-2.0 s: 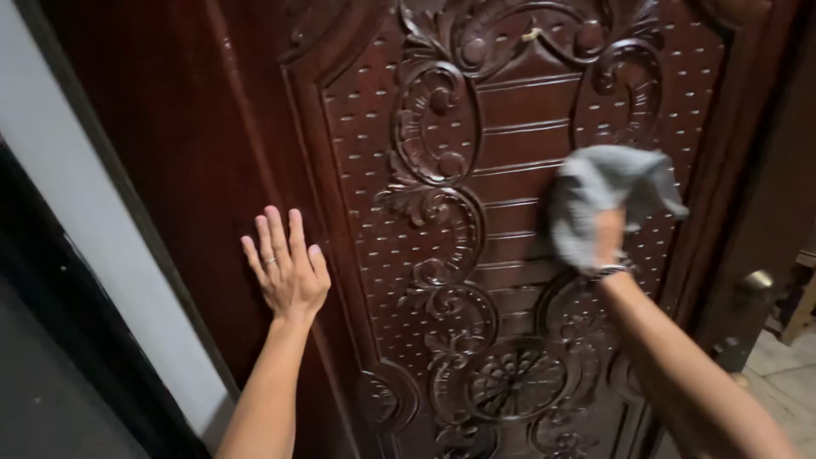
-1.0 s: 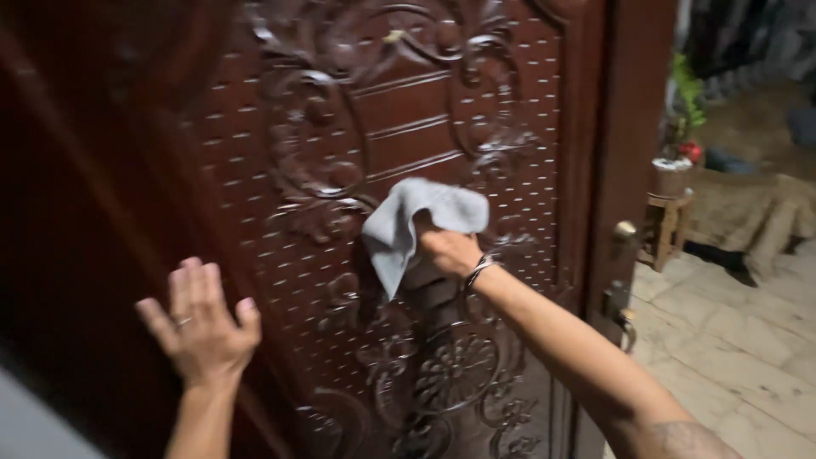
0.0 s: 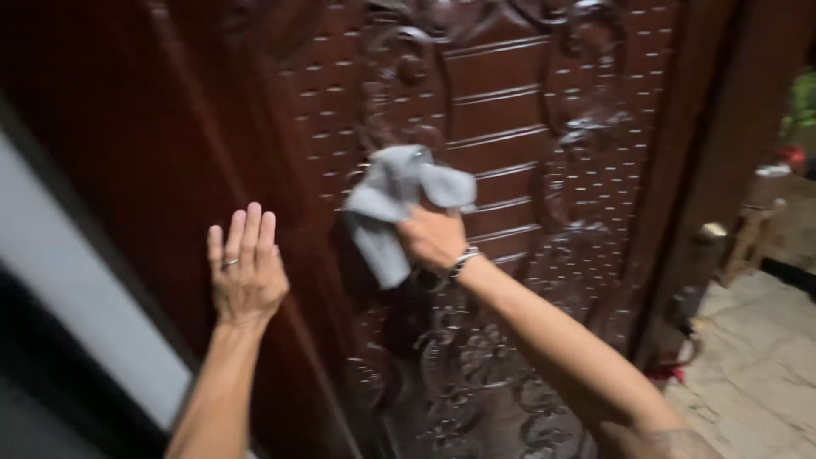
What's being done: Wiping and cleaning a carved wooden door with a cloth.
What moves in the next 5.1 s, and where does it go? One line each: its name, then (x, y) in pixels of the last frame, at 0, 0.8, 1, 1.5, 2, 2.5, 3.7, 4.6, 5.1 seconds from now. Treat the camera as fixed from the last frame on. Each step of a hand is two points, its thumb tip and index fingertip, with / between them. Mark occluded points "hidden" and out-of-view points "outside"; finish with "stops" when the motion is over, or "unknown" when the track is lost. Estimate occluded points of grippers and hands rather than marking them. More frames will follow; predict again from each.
grey cleaning cloth: (402, 201) (443, 218) (582, 196) (600, 188) (365, 234) (443, 211) (276, 263) (646, 209) (339, 285)
left hand: (269, 243)/(274, 215) (292, 255)/(265, 219) (299, 256)/(272, 220) (309, 253)/(276, 221) (309, 245)/(298, 215) (249, 251)/(261, 216) (247, 263)/(235, 234) (236, 262)/(241, 235) (243, 260)/(246, 235)
right hand: (407, 230)/(389, 215) (455, 237)/(448, 236) (581, 217)/(569, 194) (587, 199)/(586, 186) (369, 262)/(353, 245) (450, 233)/(439, 223) (268, 286)/(267, 271) (626, 204)/(628, 189) (334, 320)/(329, 313)

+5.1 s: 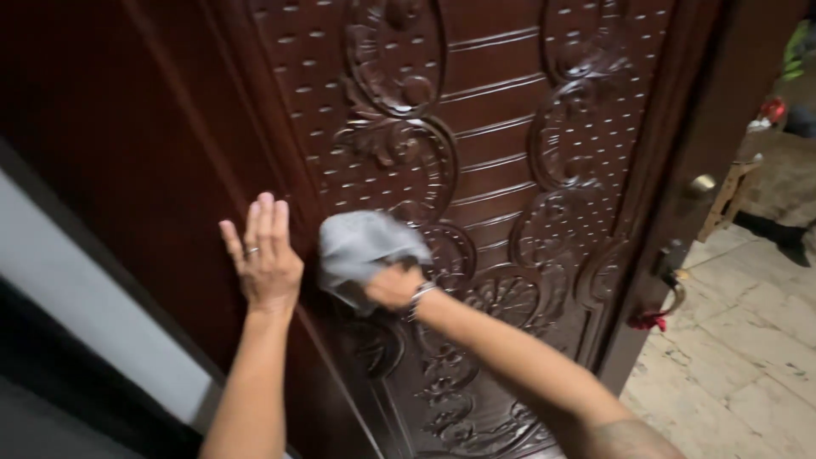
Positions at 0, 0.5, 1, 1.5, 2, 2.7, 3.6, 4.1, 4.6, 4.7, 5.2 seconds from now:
grey cleaning cloth: (365, 251) (445, 260) (637, 220) (390, 279) (390, 215) (548, 195) outside outside outside (809, 121) (712, 148)
left hand: (275, 227)/(278, 201) (280, 230)/(289, 202) (293, 263)/(304, 229) (304, 257)/(313, 224) (314, 233)/(312, 196) (529, 226)/(531, 185) outside outside (804, 156)/(800, 144) (789, 145)/(783, 133) (711, 151)/(700, 144)
right hand: (364, 286)/(357, 279) (446, 275)/(440, 258) (589, 245)/(594, 218) (409, 283)/(396, 264) (394, 212)/(375, 187) (544, 223)/(531, 197) outside outside outside (815, 150)/(808, 124) (721, 154)/(705, 145)

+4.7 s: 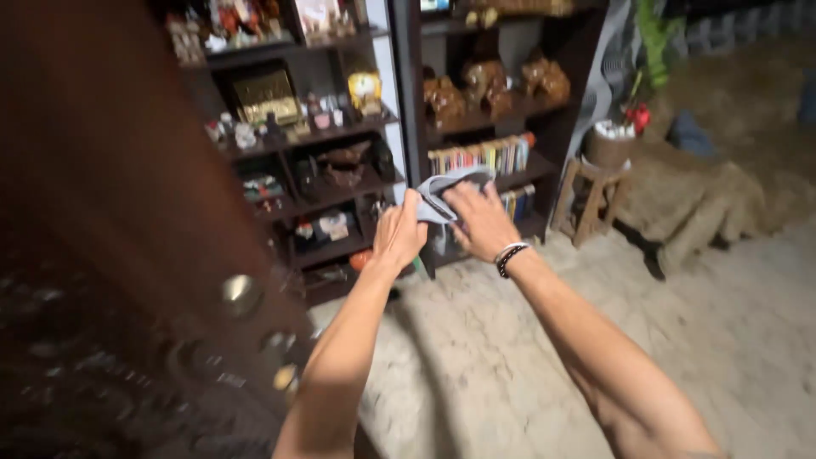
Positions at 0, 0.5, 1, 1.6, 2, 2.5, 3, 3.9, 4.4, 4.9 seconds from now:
grey cleaning cloth: (446, 191) (429, 194) (398, 213) (363, 224) (349, 255) (308, 313) (303, 369) (313, 392) (360, 403) (392, 406)
stool with purple fabric top: hidden (307, 334) (307, 334) (307, 334) (307, 334) (307, 334) (233, 353) (265, 372) (297, 383) (326, 390)
left hand: (419, 220)/(413, 204) (420, 199)/(414, 187) (397, 222)/(386, 218) (371, 231)/(357, 236) (358, 264)/(345, 266) (319, 314)/(302, 320) (265, 368)/(251, 373) (314, 390)/(286, 408) (353, 405)/(330, 429) (393, 407)/(366, 431)
right hand: (453, 228)/(447, 195) (437, 201)/(426, 187) (411, 225)/(397, 214) (380, 225)/(358, 220) (367, 251)/(343, 252) (316, 298)/(293, 302) (276, 328)/(256, 324) (317, 346)/(294, 334) (342, 348)/(317, 340) (376, 356)/(348, 350)

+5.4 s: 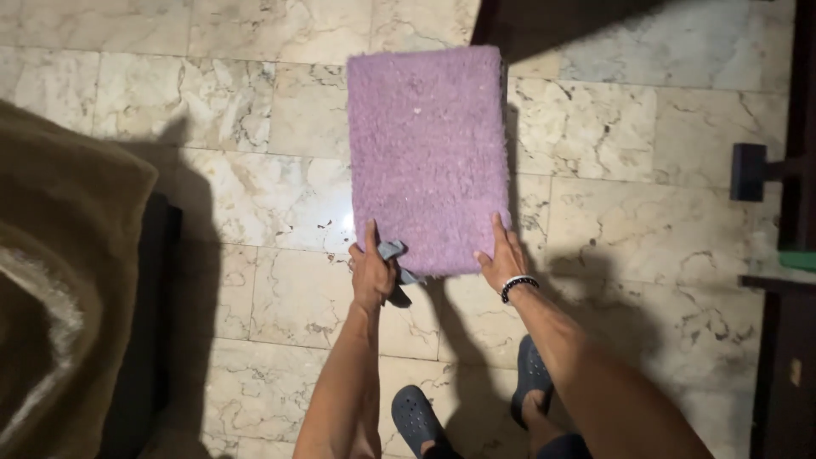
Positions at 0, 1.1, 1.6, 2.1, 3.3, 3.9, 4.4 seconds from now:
grey cleaning cloth: (396, 265) (376, 143) (369, 67) (402, 0) outside outside outside
stool with purple fabric top: (428, 162) (416, 86) (424, 42) (469, 6) (459, 36) stops
left hand: (389, 263)/(367, 219) (371, 141)/(350, 99) (369, 67)/(351, 24) outside outside outside outside
right hand: (477, 254)/(498, 209) (457, 121)/(471, 80) (452, 53)/(467, 20) outside outside outside outside

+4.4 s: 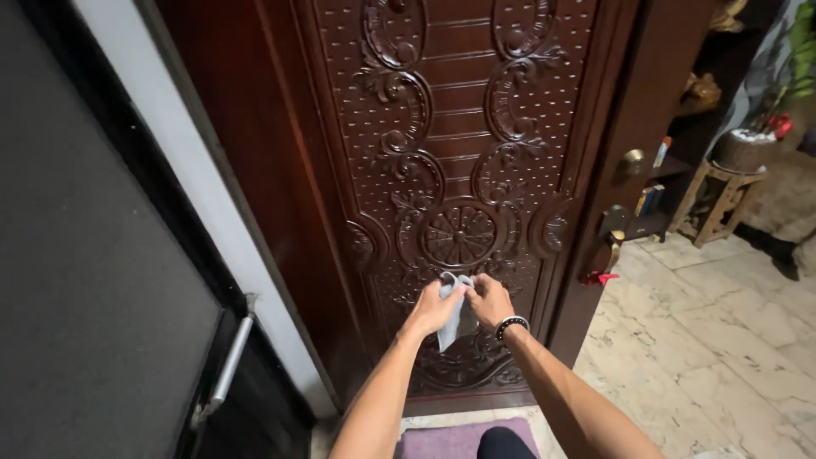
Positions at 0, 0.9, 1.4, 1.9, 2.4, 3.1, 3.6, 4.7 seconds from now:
grey cleaning cloth: (453, 310) (473, 185) (504, 101) outside outside outside outside outside
left hand: (462, 289)/(455, 288) (475, 155)/(468, 160) (482, 85)/(472, 97) outside outside outside outside outside
right hand: (465, 285)/(472, 283) (477, 162)/(479, 162) (490, 82)/(494, 86) outside outside outside outside outside

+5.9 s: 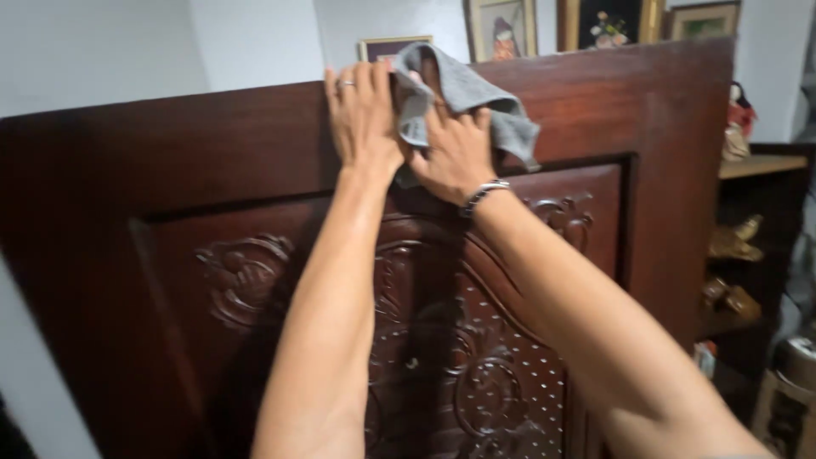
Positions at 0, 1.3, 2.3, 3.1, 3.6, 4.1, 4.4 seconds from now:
grey cleaning cloth: (462, 108) (646, 101) (621, 122) (456, 120) (691, 115) (488, 114) (627, 103)
left hand: (404, 115)/(374, 67) (418, 90)/(384, 71) (405, 78)/(374, 90) (387, 75)/(373, 74) (431, 95)/(378, 72) (432, 91)/(387, 71) (432, 88)/(384, 73)
right hand: (408, 148)/(420, 81) (605, 128)/(636, 69) (580, 151)/(608, 76) (413, 168)/(443, 147) (637, 123)/(690, 70) (428, 157)/(444, 71) (570, 146)/(590, 66)

